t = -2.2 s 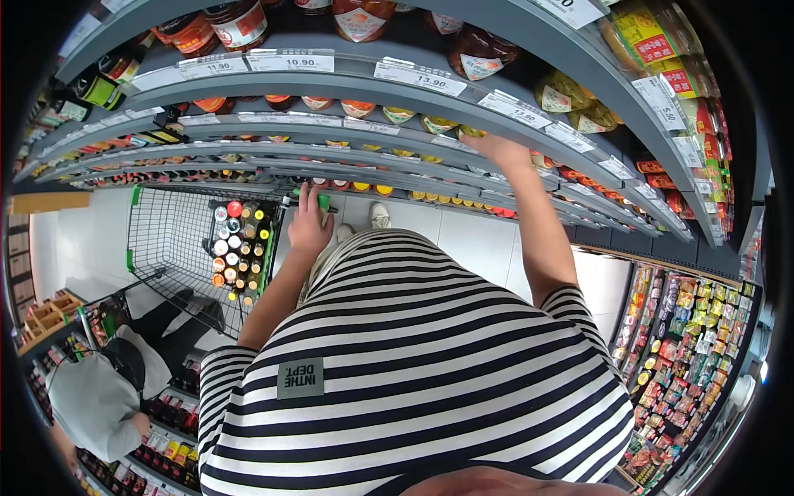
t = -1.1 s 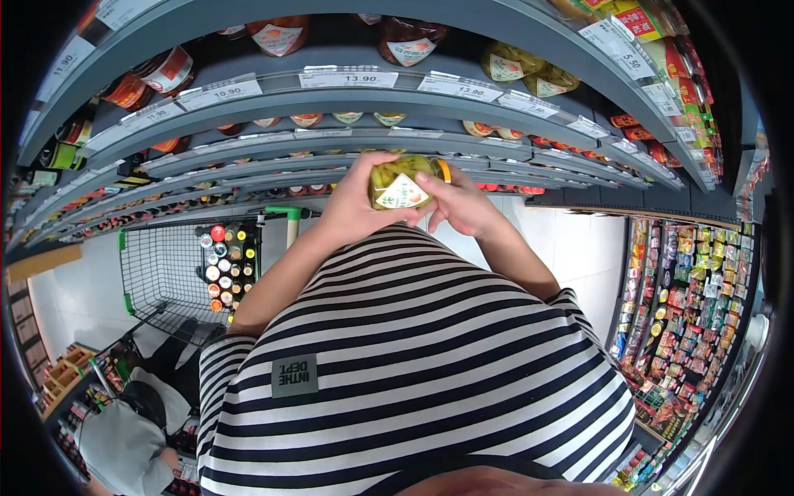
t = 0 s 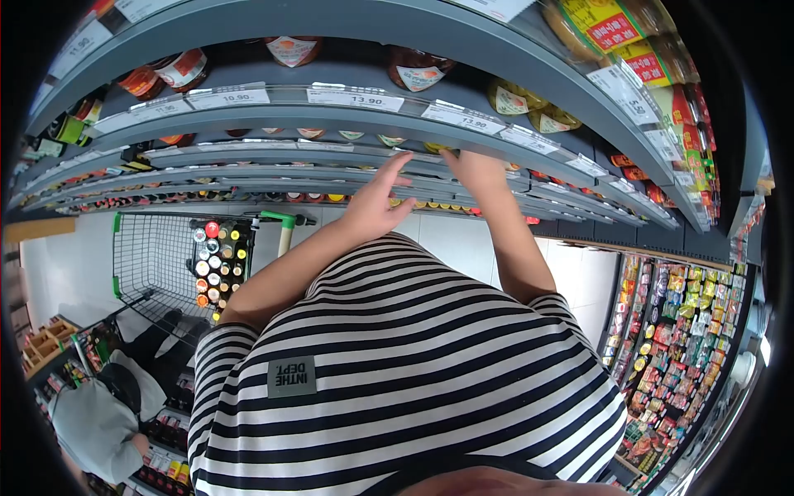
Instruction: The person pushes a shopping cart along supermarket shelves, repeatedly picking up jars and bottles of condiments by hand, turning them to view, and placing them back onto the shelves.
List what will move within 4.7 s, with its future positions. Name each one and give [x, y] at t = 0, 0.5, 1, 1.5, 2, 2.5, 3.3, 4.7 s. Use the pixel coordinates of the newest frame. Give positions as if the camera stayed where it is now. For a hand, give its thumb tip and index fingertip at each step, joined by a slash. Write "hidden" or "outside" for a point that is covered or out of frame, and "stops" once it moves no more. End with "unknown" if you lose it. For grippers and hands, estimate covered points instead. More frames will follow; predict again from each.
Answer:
green-trimmed wire shopping cart: [191, 265] [191, 265] [190, 278] [187, 280] [176, 291] [174, 291] [182, 279] [179, 265]
green-lidded jar of green peppers: [392, 140] [392, 140] [392, 140] [392, 140] [383, 134] [385, 136] [385, 137] [354, 194]
left hand: [412, 204]/[408, 154] [320, 222]/[303, 195] [302, 242]/[301, 220] [304, 243]/[302, 224] [302, 251]/[302, 235] [299, 250]/[299, 237] [297, 246]/[296, 233] [365, 226]/[335, 171]
right hand: [445, 152]/[453, 129] [407, 157]/[423, 142] [448, 145]/[456, 131] [419, 164]/[433, 141] [380, 131]/[393, 99] [375, 138]/[387, 105] [375, 140]/[386, 111] [370, 182]/[352, 181]

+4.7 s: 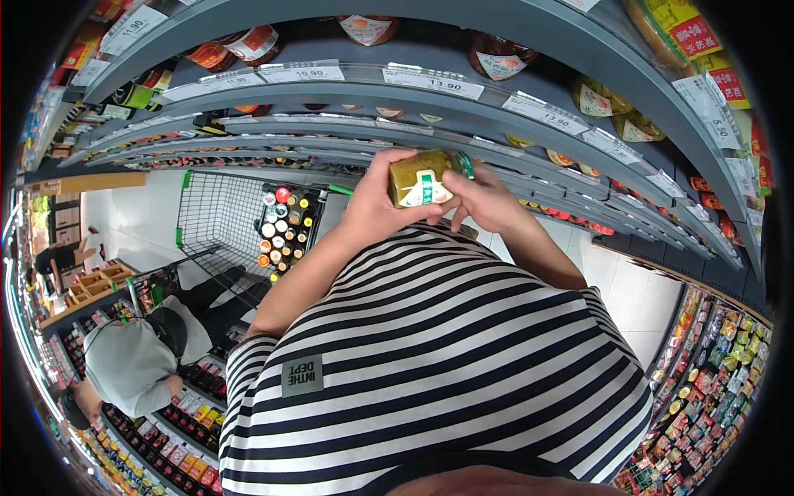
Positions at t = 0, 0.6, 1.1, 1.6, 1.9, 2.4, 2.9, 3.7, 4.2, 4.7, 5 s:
green-trimmed wire shopping cart: [248, 228] [248, 228] [248, 228] [235, 235] [230, 238] [214, 233] [203, 226] stops
green-lidded jar of green peppers: [428, 179] [480, 139] [474, 127] hidden hidden hidden hidden hidden hidden hidden hidden
yellow-lidded jar of orange chopped chili: [390, 113] [390, 113] [390, 113] [390, 113] [390, 113] [378, 106] [373, 104] [380, 123] [361, 152] [380, 123] [385, 111]
left hand: [436, 213]/[411, 153] [447, 160]/[415, 105] [436, 141]/[424, 112] [364, 212]/[356, 184] [355, 214]/[347, 189] [326, 210]/[321, 186] [298, 199]/[294, 174] [361, 162]/[337, 114] [363, 179]/[341, 132] [366, 163]/[345, 108] [380, 160]/[359, 110]
right hand: [445, 169]/[428, 165] [468, 149]/[495, 120] [466, 120]/[477, 99] [429, 155]/[444, 122] [390, 138]/[405, 111] [363, 105]/[371, 83] [357, 113]/[369, 99] [365, 134]/[383, 101] [387, 126]/[370, 126] [373, 145]/[384, 109] [376, 124]/[390, 95]

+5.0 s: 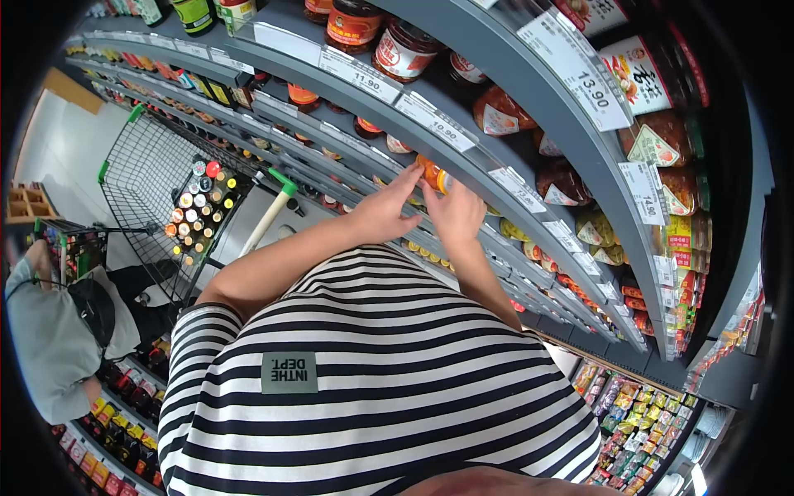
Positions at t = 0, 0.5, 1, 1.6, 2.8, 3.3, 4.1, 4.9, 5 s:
green-trimmed wire shopping cart: [174, 198] [167, 200] [162, 200] [150, 192] [135, 176] [129, 175] stops
left hand: [419, 218]/[417, 164] [309, 209]/[300, 179] [265, 239]/[260, 238] [252, 231]/[249, 226] [214, 228]/[212, 234] [205, 230]/[201, 233] stops
right hand: [426, 184]/[449, 165] [416, 172]/[440, 151] [323, 207]/[323, 186] [280, 214]/[259, 190] [232, 221]/[218, 198] [223, 222]/[210, 201] stops

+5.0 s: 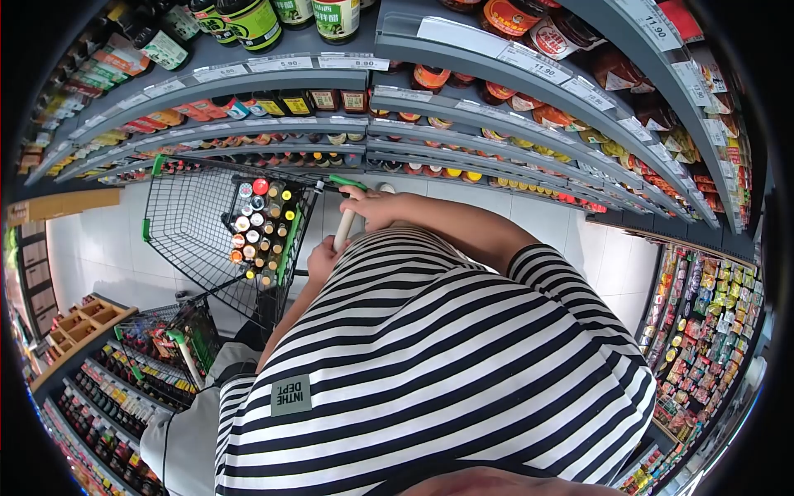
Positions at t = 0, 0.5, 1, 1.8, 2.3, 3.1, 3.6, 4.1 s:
green-trimmed wire shopping cart: [231, 233] [229, 232] [229, 231] [232, 228] [238, 229] [237, 220] stops
dark sauce jar with red label: [498, 93] [498, 93] [498, 93] [498, 93] [498, 93] [492, 99] [496, 101] [514, 121]
left hand: [350, 241]/[341, 246] [348, 242]/[338, 245] [350, 244]/[339, 247] [350, 239]/[340, 246] [348, 238]/[336, 247] [364, 208]/[353, 181] [406, 168]/[400, 149] [439, 155]/[431, 124]
right hand: [371, 229]/[344, 212] [368, 228]/[342, 212] [370, 229]/[344, 217] [402, 199]/[389, 191] [518, 114]/[524, 102] [492, 76]/[502, 66] [491, 98]/[497, 83] [506, 132]/[539, 108]

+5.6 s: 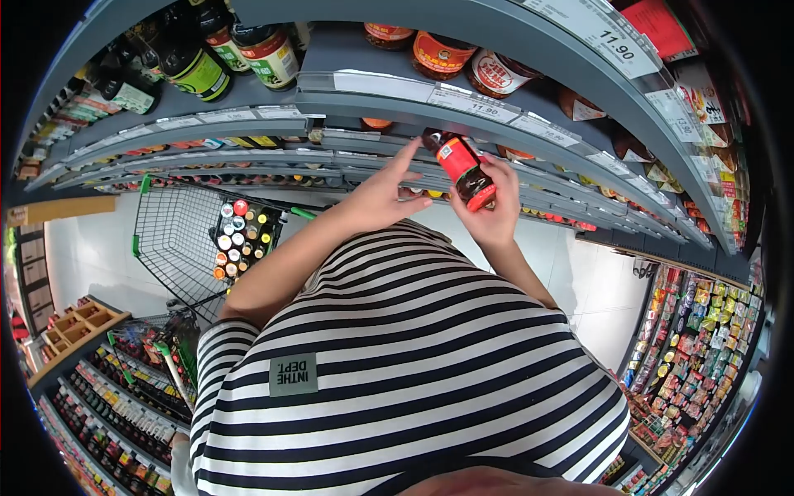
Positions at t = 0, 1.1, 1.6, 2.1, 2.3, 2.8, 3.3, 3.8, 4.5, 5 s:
dark sauce jar with red label: [460, 167] [446, 133] hidden hidden hidden hidden hidden hidden hidden hidden
dark sauce jar with orange label: [376, 124] [376, 124] [376, 124] [375, 118] [378, 121] [397, 140] [390, 164] [390, 160] [387, 132] [379, 122]
left hand: [429, 205]/[417, 139] [441, 192]/[434, 139] [395, 163]/[383, 133] [383, 163]/[351, 122] [383, 166]/[353, 125] [383, 167]/[349, 125] [391, 189]/[353, 138] [390, 180]/[353, 137] [389, 169]/[360, 120] [393, 161]/[359, 112]
right hand: [456, 188]/[483, 162] [451, 115]/[462, 107] [408, 154]/[422, 127] [362, 121]/[370, 105] [367, 126]/[375, 104] [390, 158]/[408, 125] [416, 164]/[420, 138] [411, 160]/[410, 140] [371, 146]/[399, 108] [363, 118]/[379, 110]

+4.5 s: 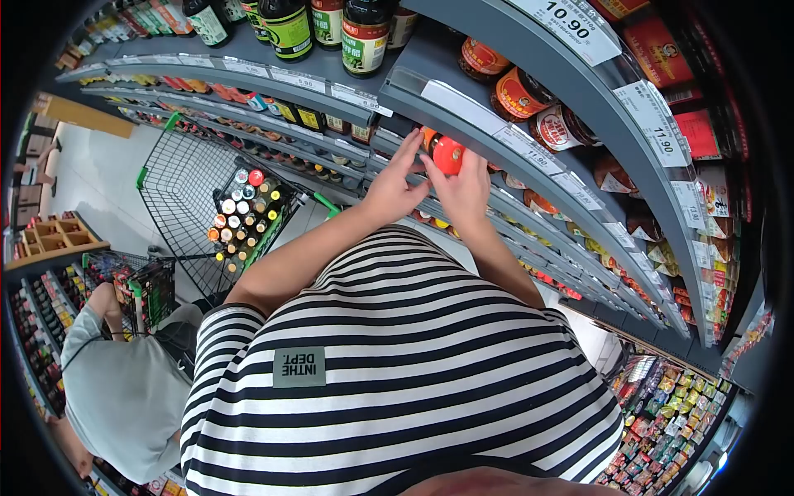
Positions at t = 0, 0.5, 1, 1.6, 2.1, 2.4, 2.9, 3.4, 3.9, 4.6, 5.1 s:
green-trimmed wire shopping cart: [218, 206] [218, 206] [218, 206] [216, 214] [213, 224] [205, 219] [192, 206] [178, 190] [165, 189] [150, 187] [155, 177]
dark sauce jar with orange label: [442, 150] [436, 139] [431, 132] [431, 132] [431, 132] [431, 132] [431, 132] [431, 132] [431, 132] hidden hidden
left hand: [430, 184]/[420, 131] [435, 178]/[420, 123] [391, 175]/[386, 147] [305, 258]/[288, 242] [276, 295]/[271, 314] [272, 292]/[270, 303] [253, 277]/[253, 288] [238, 261]/[226, 266] unknown
right hand: [425, 158]/[461, 133] [425, 129]/[439, 128] [438, 164]/[447, 155] [370, 214]/[367, 200] [321, 209]/[328, 200] [327, 191]/[332, 186] [300, 176]/[308, 172] [267, 160]/[273, 157] [242, 159]/[249, 155] [225, 162]/[233, 151] [300, 63]/[318, 37]

